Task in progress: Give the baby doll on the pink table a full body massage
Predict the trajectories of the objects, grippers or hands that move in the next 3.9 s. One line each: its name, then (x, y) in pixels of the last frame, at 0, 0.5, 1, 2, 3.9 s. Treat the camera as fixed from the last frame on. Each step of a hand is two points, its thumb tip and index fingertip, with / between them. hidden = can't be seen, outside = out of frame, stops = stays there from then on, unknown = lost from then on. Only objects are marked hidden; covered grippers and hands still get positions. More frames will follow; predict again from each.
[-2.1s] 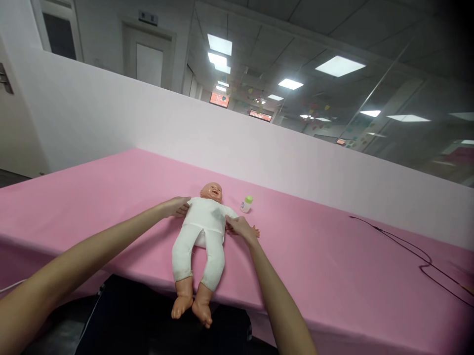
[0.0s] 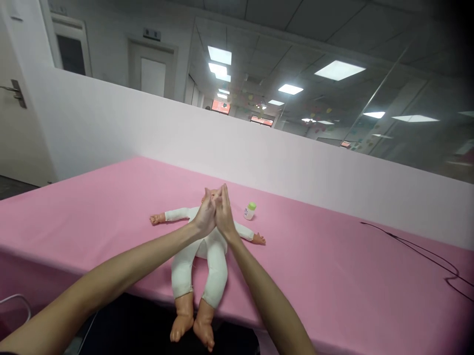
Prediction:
left hand: (219, 188)/(228, 188) (199, 190)/(214, 187) (199, 197)/(217, 192) (215, 189)/(215, 194) (212, 190)/(212, 194)
right hand: (216, 195)/(222, 182) (193, 205)/(200, 185) (199, 209)/(209, 190) (218, 191)/(216, 192) (221, 192)/(218, 198)

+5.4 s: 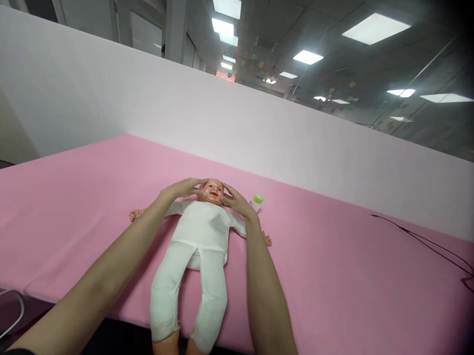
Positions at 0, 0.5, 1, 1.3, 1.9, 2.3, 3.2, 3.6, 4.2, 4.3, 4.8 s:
left hand: (208, 196)/(212, 185) (207, 198)/(213, 183) (202, 185)/(199, 176) (167, 215)/(154, 216) (147, 226)/(136, 226) (172, 201)/(166, 201) (154, 190)/(158, 195) (186, 233)/(192, 225) (152, 189)/(157, 195) (159, 191)/(161, 194) (184, 224)/(189, 218)
right hand: (218, 197)/(218, 182) (217, 202)/(220, 182) (231, 213)/(229, 208) (257, 234)/(258, 234) (259, 228)/(259, 232) unknown

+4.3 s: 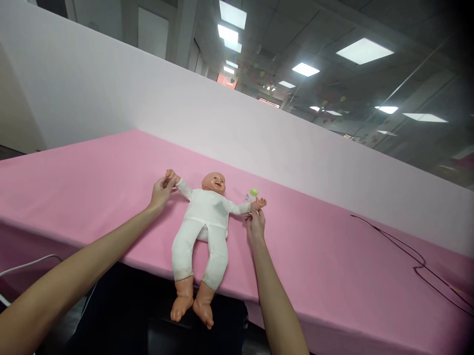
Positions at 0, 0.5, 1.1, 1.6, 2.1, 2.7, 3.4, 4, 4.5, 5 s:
left hand: (176, 178)/(177, 182) (197, 205)/(200, 201) (188, 190)/(190, 188) (189, 191)/(191, 189) (187, 188)/(188, 184) (185, 186)/(185, 184) (199, 210)/(202, 207) (165, 179)/(167, 182) (197, 205)/(203, 201) (173, 182)/(169, 170)
right hand: (252, 204)/(251, 204) (224, 215)/(223, 208) (234, 208)/(236, 201) (235, 207)/(236, 203) unknown

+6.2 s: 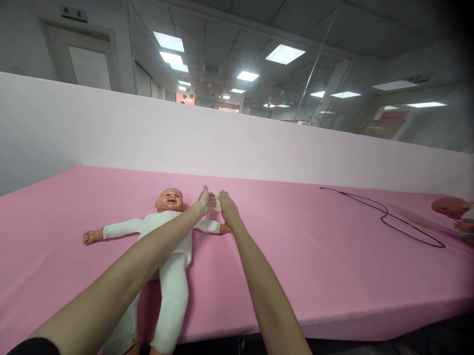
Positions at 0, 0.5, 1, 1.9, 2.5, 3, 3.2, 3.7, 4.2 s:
left hand: (205, 186)/(215, 192) (194, 185)/(211, 192) (118, 195)/(154, 186) (140, 221)/(133, 211) (150, 227)/(150, 216) (116, 223)/(103, 230) (107, 240)/(90, 243) (131, 206)/(127, 205) (145, 205)/(148, 211)
right hand: (223, 204)/(218, 192) (191, 197)/(196, 182) (93, 248)/(118, 200) (195, 219)/(208, 213) (182, 221)/(187, 215) (216, 214)/(225, 217) (221, 216)/(231, 225) (205, 213)/(216, 209) (198, 207)/(199, 208)

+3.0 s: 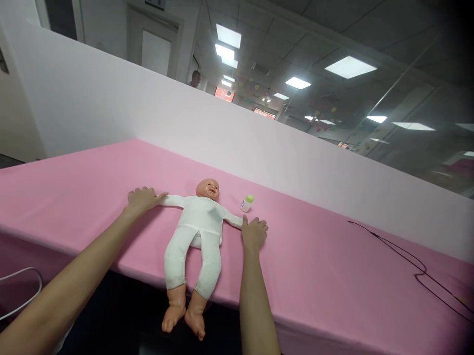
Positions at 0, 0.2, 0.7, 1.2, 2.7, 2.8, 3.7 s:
left hand: (166, 196)/(155, 198) (159, 207)/(148, 205) (182, 186)/(178, 184) (189, 188)/(189, 193) (193, 190)/(187, 193) (193, 191)/(185, 196) unknown
right hand: (246, 214)/(251, 219) (249, 217)/(254, 228) (237, 210)/(245, 209) (230, 203)/(230, 204) (229, 199)/(232, 207) (224, 201)/(228, 210) (231, 223)/(229, 221)

